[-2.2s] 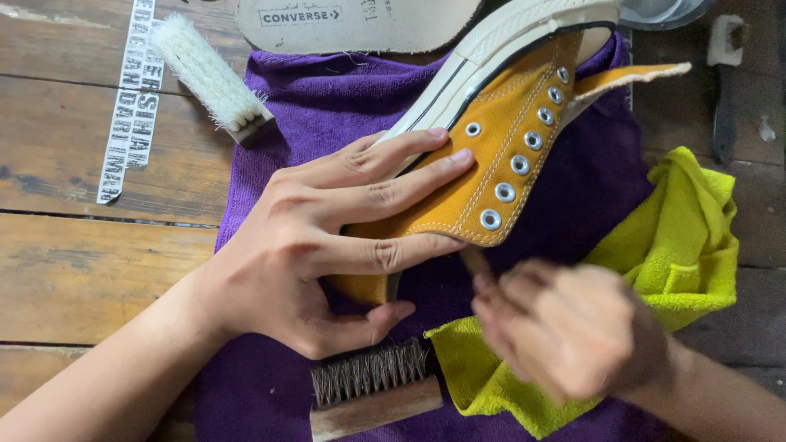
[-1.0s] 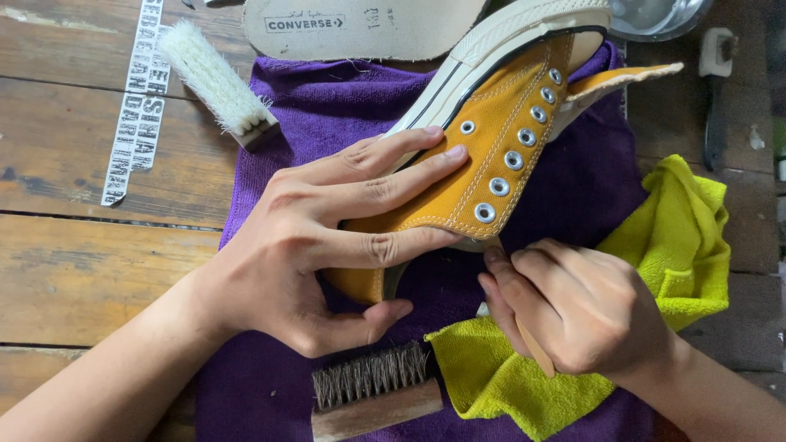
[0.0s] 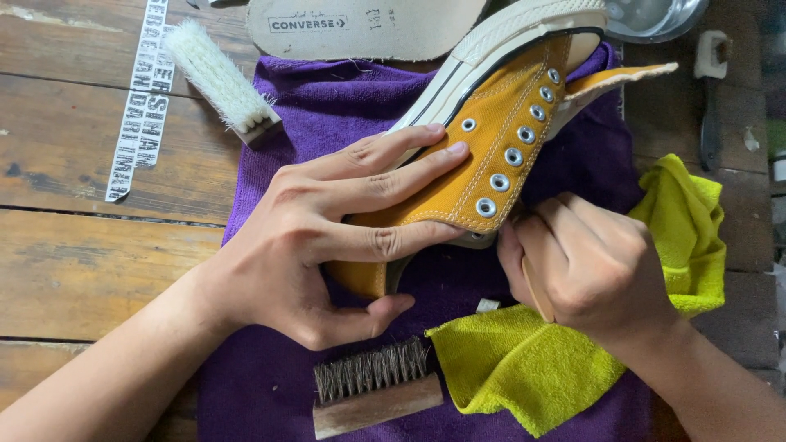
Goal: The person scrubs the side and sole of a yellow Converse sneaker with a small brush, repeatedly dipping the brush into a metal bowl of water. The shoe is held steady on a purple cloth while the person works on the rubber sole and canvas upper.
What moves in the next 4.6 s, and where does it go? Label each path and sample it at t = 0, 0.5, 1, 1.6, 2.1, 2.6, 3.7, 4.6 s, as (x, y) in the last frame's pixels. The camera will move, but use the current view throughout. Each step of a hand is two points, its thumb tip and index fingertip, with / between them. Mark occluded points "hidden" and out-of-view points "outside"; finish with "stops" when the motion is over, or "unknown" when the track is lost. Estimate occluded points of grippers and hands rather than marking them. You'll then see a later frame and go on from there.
wooden toothbrush: (526, 265) (524, 273) (526, 276) (503, 285) (513, 310) (523, 294) (490, 291) (496, 307)
right hand: (506, 217)/(537, 256) (498, 227)/(527, 264) (497, 231)/(519, 244) (474, 267)/(501, 268) (482, 268)/(494, 246) (494, 249)/(508, 251) (499, 296)/(492, 268) (493, 299)/(476, 257)

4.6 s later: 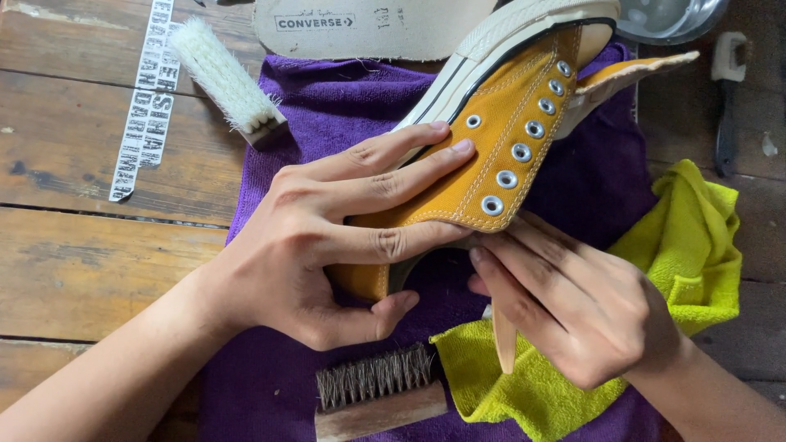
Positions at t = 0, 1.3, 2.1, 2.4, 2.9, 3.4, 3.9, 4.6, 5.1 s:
wooden toothbrush: (501, 313) (472, 340) (457, 343) (456, 357) (474, 332) (484, 302) (489, 336) (485, 310) (459, 353)
right hand: (498, 305)/(481, 262) (434, 303)/(460, 259) (436, 298)/(461, 261) (430, 311)/(459, 268) (445, 286)/(472, 252) (455, 271)/(481, 245) (449, 295)/(481, 258) (448, 278)/(476, 239) (424, 298)/(458, 255)

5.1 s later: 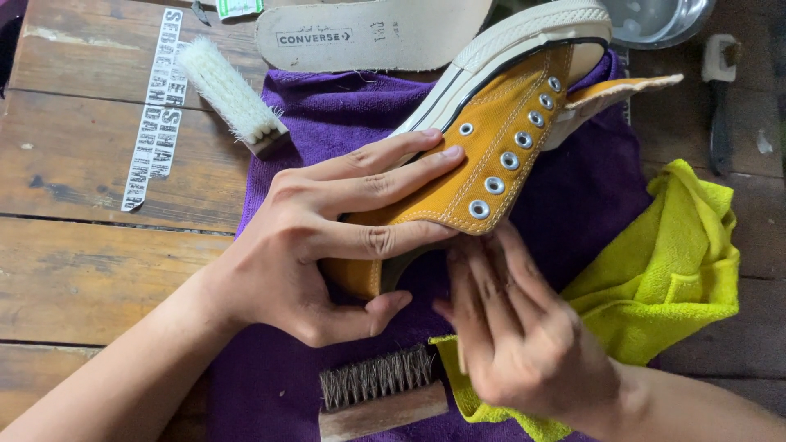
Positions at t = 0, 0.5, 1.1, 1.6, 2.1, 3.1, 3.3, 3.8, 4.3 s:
wooden toothbrush: (462, 352) (458, 372) hidden hidden hidden hidden (478, 279) (452, 378) (520, 316)
right hand: (427, 299)/(459, 256) (423, 317)/(449, 263) (430, 321)/(448, 271) (442, 288)/(456, 253) (440, 296)/(459, 259) (478, 274)/(473, 251) (472, 242)/(481, 226) (426, 337)/(446, 278) (470, 298)/(489, 252)

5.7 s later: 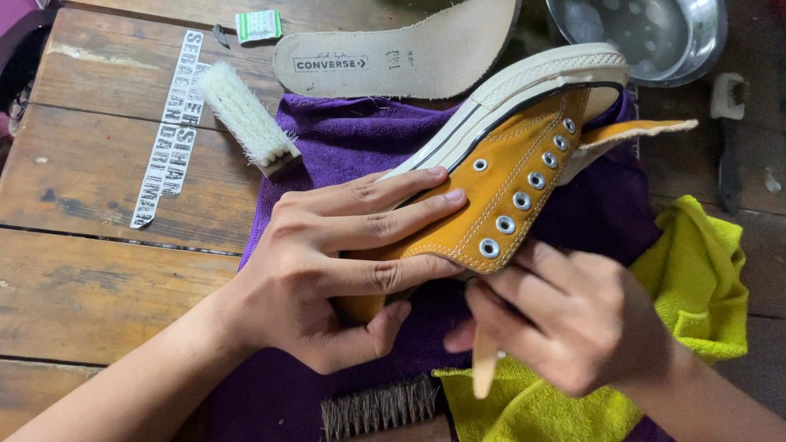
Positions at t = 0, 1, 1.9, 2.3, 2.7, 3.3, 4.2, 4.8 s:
yellow Converse sneaker: (489, 187) (485, 183) (487, 185) (482, 186) (486, 192) (486, 197) (495, 202) (496, 198)
wooden toothbrush: (486, 338) (477, 328) (513, 320) (501, 317) (485, 379) outside (728, 74) (704, 84)
left hand: (400, 294)/(463, 269) (398, 287)/(459, 260) (400, 290)/(460, 262) (400, 296)/(459, 265) (399, 299)/(449, 268) (406, 304)/(457, 269) (413, 317)/(472, 288) (413, 311)/(474, 286)
right hand: (440, 339)/(477, 303) (432, 309)/(484, 316) (460, 305)/(495, 290) (459, 296)/(494, 282) (447, 333)/(482, 314) outside (758, 81)/(732, 62) (717, 94)/(707, 70)

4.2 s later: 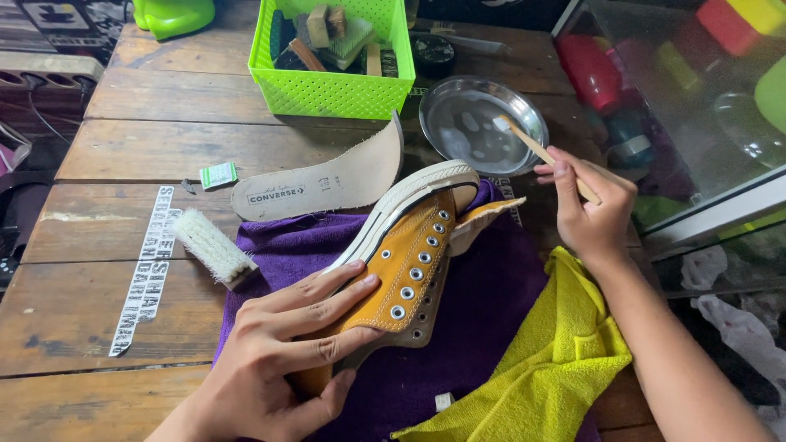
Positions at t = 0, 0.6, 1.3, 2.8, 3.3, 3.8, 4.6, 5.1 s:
yellow Converse sneaker: (393, 268) (394, 265) (394, 265) (382, 255) (386, 256) (373, 244) (381, 255) (382, 253)
wooden toothbrush: (547, 157) (537, 164) (534, 164) (556, 162) (558, 189) (576, 288) (422, 365) (418, 356)
left hand: (348, 366)/(385, 332) (348, 362)/(387, 331) (347, 364)/(385, 332) (339, 356)/(375, 317) (339, 353)/(377, 318) (340, 344)/(369, 299) (334, 347)/(379, 314) (334, 346)/(380, 309)
right hand: (563, 160)/(548, 149) (546, 170)/(536, 155) (542, 172)/(534, 155) (552, 162)/(552, 158) (561, 198)/(556, 177) (645, 361)/(616, 309) (406, 340)/(423, 342) (371, 379)/(403, 320)

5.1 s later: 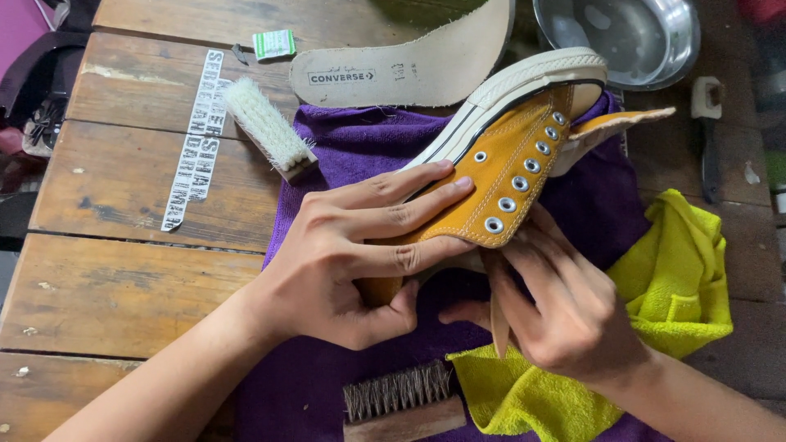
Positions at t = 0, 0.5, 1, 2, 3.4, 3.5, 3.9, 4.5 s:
wooden toothbrush: (497, 301) (503, 340) (481, 362) (515, 319) (569, 371) (546, 353) (468, 293) (481, 285)
right hand: (438, 315)/(485, 259) (434, 329)/(497, 282) (416, 339)/(475, 288) (451, 289)/(494, 265) (487, 348)/(507, 296) (472, 378)/(496, 312) (457, 403)/(482, 334) (465, 381)/(481, 318)

